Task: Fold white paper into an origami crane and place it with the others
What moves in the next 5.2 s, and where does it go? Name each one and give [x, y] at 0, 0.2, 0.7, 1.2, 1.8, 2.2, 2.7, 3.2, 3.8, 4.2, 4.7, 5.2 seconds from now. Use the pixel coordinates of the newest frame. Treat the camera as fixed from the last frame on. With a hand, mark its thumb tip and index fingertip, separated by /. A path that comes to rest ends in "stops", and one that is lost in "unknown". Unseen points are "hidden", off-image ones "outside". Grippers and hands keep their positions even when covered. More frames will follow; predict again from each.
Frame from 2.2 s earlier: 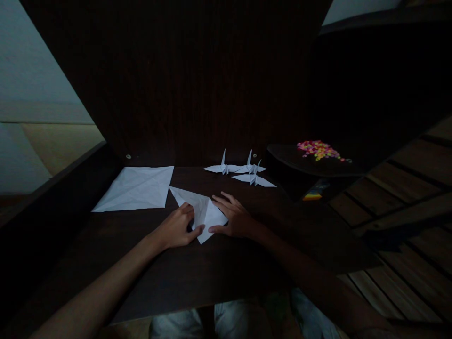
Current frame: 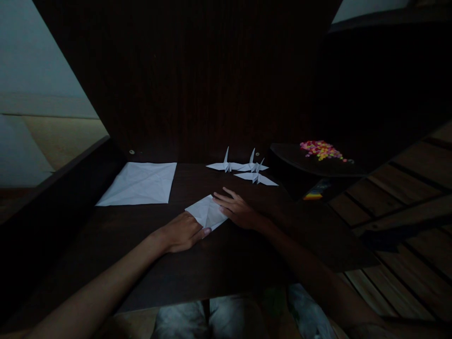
white folded origami paper: [208, 214] [208, 215] [208, 214] [211, 224] [212, 227] [210, 230] [206, 222] [203, 222] [217, 212] [211, 218] [211, 218] [209, 214]
right hand: [221, 209]/[212, 199] [221, 209]/[212, 200] [221, 209]/[212, 199] [222, 211]/[210, 205] [218, 212]/[217, 209] [217, 211]/[215, 206] [216, 212]/[216, 211] [217, 210]/[217, 212] [225, 194]/[225, 199] [216, 210]/[213, 204] [217, 233]/[211, 209] [221, 232]/[213, 205]

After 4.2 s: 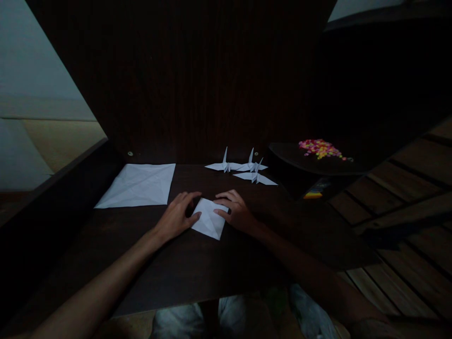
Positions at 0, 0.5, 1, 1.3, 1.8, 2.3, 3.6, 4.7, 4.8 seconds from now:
white folded origami paper: [210, 218] [210, 218] [208, 215] stops
left hand: [200, 212]/[202, 196] [201, 223]/[210, 208] [196, 219]/[206, 205] [197, 220]/[205, 204] [193, 219]/[202, 205] [193, 224]/[199, 197] [193, 216]/[213, 212] [206, 226]/[207, 211] [206, 227]/[208, 211]
right hand: [215, 210]/[212, 204] [217, 234]/[210, 209] [220, 232]/[212, 206] [218, 222]/[213, 206] [218, 228]/[213, 205] [218, 223]/[214, 199] [217, 218]/[217, 199] [231, 209]/[218, 201] [231, 210]/[218, 204]

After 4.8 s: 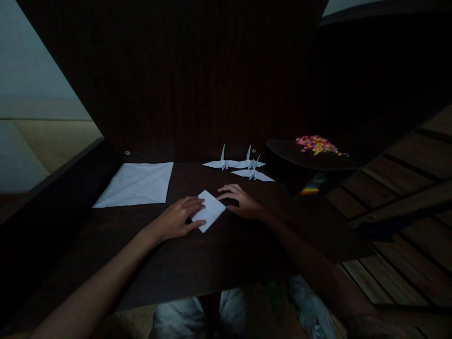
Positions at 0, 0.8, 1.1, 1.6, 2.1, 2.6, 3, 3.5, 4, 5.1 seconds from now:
white folded origami paper: [207, 210] [207, 211] [207, 211] [210, 214] [213, 219] [213, 219] [213, 218] [213, 215] [212, 205] [212, 210]
left hand: [204, 224]/[207, 208] [203, 228]/[210, 209] [203, 228]/[211, 209] [205, 232]/[214, 212] [207, 237]/[215, 212] [209, 234]/[216, 219] [210, 235]/[219, 216] [206, 231]/[213, 213] [201, 216]/[200, 214] [205, 229]/[212, 232]
right hand: [229, 207]/[216, 201] [228, 210]/[218, 206] [227, 207]/[218, 206] [222, 206]/[219, 206] [216, 208]/[218, 209] [216, 208]/[218, 208] [216, 207]/[217, 208] [219, 211]/[214, 203] [219, 208]/[224, 208] [217, 205]/[220, 206]

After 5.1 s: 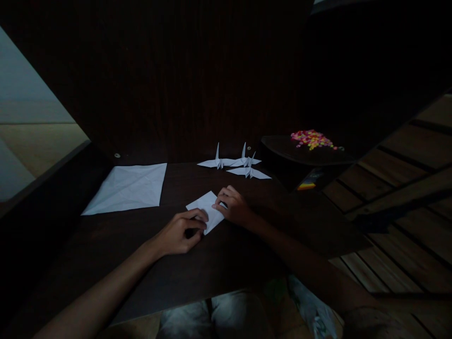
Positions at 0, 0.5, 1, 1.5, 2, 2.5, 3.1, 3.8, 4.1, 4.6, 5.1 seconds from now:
white folded origami paper: [208, 211] [208, 213] [207, 213] [208, 213] [208, 212] [208, 221] [208, 223] [201, 221] stops
left hand: [201, 232]/[208, 234] [202, 241]/[214, 239] [204, 250]/[213, 246] [202, 240]/[216, 231] [212, 239]/[218, 231] [208, 230]/[206, 233] [205, 224]/[204, 203] [196, 213]/[196, 208] [196, 213]/[198, 208] [196, 213]/[201, 205] [196, 213]/[200, 203]
right hand: [213, 206]/[216, 206] [210, 225]/[219, 215] [212, 232]/[218, 215] [212, 239]/[218, 214] [224, 205]/[219, 207] [217, 205]/[211, 199] [215, 209]/[209, 201] [204, 230]/[209, 228] [203, 231]/[206, 230] stops

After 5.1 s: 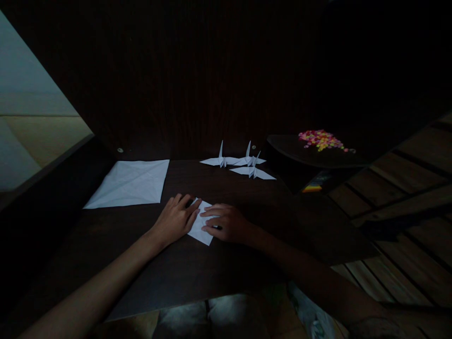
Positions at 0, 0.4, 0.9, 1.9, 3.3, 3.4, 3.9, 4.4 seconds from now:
white folded origami paper: [202, 222] [204, 221] [217, 207] [213, 212] [218, 214] stops
left hand: [197, 212]/[202, 201] [196, 211]/[195, 203] [198, 221]/[202, 222] [205, 231]/[216, 226] [204, 224]/[207, 220] stops
right hand: [203, 230]/[205, 230] [204, 229]/[212, 226] [219, 205]/[214, 200] [214, 218]/[207, 201] [215, 221]/[206, 212] stops

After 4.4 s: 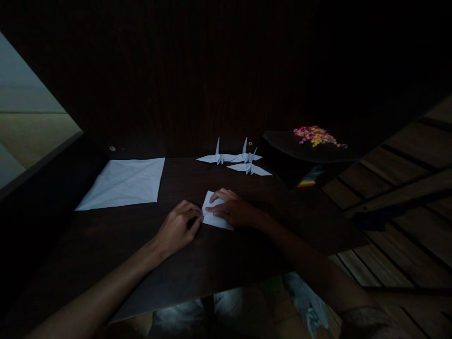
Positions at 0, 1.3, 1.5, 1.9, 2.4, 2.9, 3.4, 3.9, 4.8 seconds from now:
left hand: [201, 219]/[205, 219] [201, 216]/[203, 221] [200, 220]/[204, 220] [198, 221]/[208, 221] [207, 230]/[214, 230] [209, 230]/[214, 226] [210, 230]/[216, 224] [209, 228]/[213, 210] [209, 222]/[214, 208]
right hand: [214, 216]/[205, 212] [214, 212]/[213, 211] [216, 213]/[213, 212] [215, 215]/[210, 212] [213, 211]/[208, 213] [213, 220]/[210, 213] [213, 220]/[212, 209] [213, 221]/[219, 215] [213, 221]/[220, 216]

